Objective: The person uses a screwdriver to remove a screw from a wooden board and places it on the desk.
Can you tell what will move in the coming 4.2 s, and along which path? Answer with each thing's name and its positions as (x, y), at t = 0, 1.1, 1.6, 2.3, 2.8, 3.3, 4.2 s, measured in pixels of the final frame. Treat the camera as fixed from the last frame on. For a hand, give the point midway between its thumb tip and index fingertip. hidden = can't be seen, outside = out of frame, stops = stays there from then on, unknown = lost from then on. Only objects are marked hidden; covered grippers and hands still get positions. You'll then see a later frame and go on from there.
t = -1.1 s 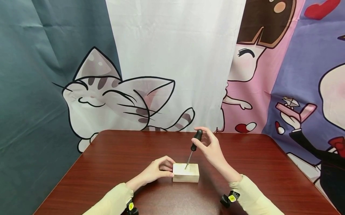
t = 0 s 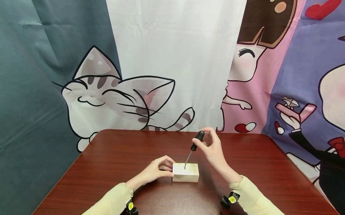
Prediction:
right hand: (196, 137) (203, 135) (203, 136) (204, 137) (203, 135) (197, 137) (197, 139)

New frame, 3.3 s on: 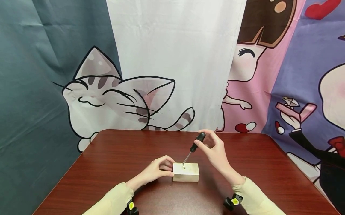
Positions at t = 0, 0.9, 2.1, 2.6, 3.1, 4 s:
black-handled screwdriver: (194, 148) (195, 149) (193, 149) (194, 148) (196, 145) (214, 151)
right hand: (197, 137) (197, 138) (192, 137) (195, 135) (201, 133) (223, 150)

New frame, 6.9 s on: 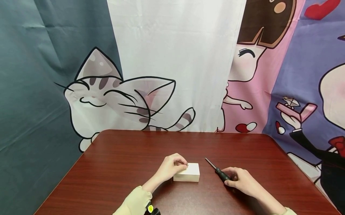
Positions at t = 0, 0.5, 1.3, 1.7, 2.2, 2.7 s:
small metal screw: (187, 165) (187, 165) (176, 156) (160, 155) (150, 162) (147, 167)
left hand: (187, 168) (187, 167) (176, 159) (159, 158) (149, 164) (146, 168)

